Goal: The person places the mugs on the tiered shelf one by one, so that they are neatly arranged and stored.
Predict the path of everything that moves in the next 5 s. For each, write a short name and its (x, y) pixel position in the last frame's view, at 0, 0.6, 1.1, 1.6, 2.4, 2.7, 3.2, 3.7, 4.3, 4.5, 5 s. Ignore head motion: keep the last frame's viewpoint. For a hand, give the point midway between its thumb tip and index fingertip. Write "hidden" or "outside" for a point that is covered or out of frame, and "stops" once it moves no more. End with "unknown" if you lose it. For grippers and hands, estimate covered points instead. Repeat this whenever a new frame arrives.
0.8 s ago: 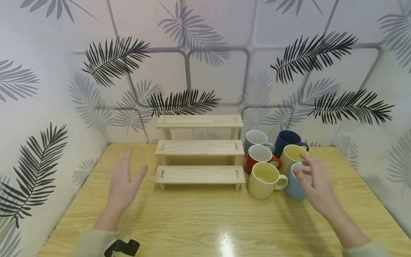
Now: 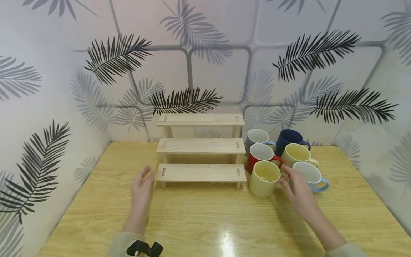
pale yellow mug: (265, 179) (265, 179) (263, 181) (264, 181) (264, 181) (263, 181) (262, 180) (254, 156) (208, 125) (196, 117) (176, 106)
left hand: (157, 166) (165, 167) stops
right hand: (275, 170) (273, 171) (270, 176) (272, 180) (274, 178) (274, 178) (272, 173) (265, 150) (222, 118) (209, 111) (187, 100)

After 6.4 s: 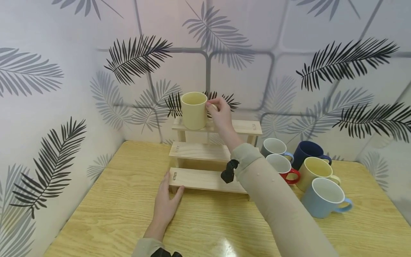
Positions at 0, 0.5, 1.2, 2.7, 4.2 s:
right hand: (208, 105) (210, 108) (232, 120) (310, 181) (333, 190)

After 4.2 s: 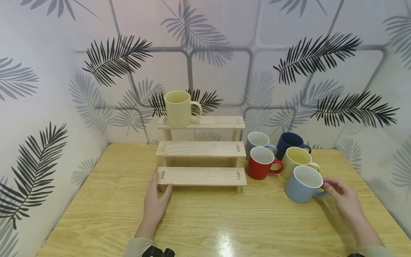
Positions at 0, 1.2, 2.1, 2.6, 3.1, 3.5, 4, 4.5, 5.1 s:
light blue mug: (304, 184) (296, 183) (269, 154) (248, 132) (229, 113) (218, 109) (217, 107) (221, 108) (223, 109)
right hand: (313, 177) (302, 172) (278, 145) (257, 124) (238, 105) (226, 101) (224, 99) (232, 103) (234, 104)

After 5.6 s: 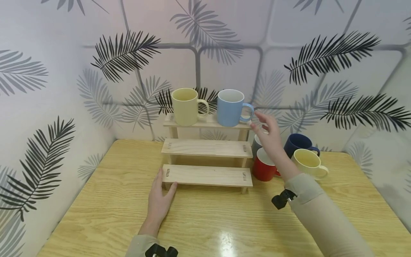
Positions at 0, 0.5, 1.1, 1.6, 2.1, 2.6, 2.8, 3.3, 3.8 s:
red mug: (265, 165) (265, 165) (269, 164) (269, 165) (270, 166) (269, 167) (268, 168) (276, 165) (268, 148)
right hand: (251, 119) (265, 144) (274, 157) (276, 160) (277, 166) (275, 168) (275, 165) (284, 159) (279, 143)

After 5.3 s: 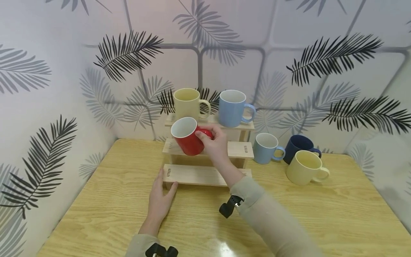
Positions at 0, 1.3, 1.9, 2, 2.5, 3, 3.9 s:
right hand: (199, 130) (199, 132) (213, 138) (217, 141) (247, 156) (278, 159) (311, 161)

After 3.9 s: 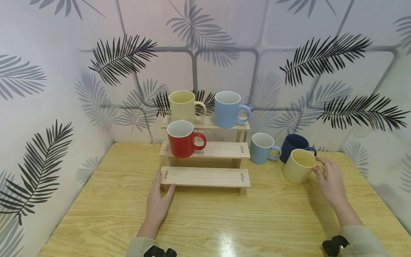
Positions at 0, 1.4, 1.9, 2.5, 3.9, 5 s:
pale yellow mug: (299, 166) (294, 166) (285, 160) (267, 147) (223, 139) (226, 139)
right hand: (306, 159) (300, 160) (292, 154) (278, 142) (234, 132) (238, 136)

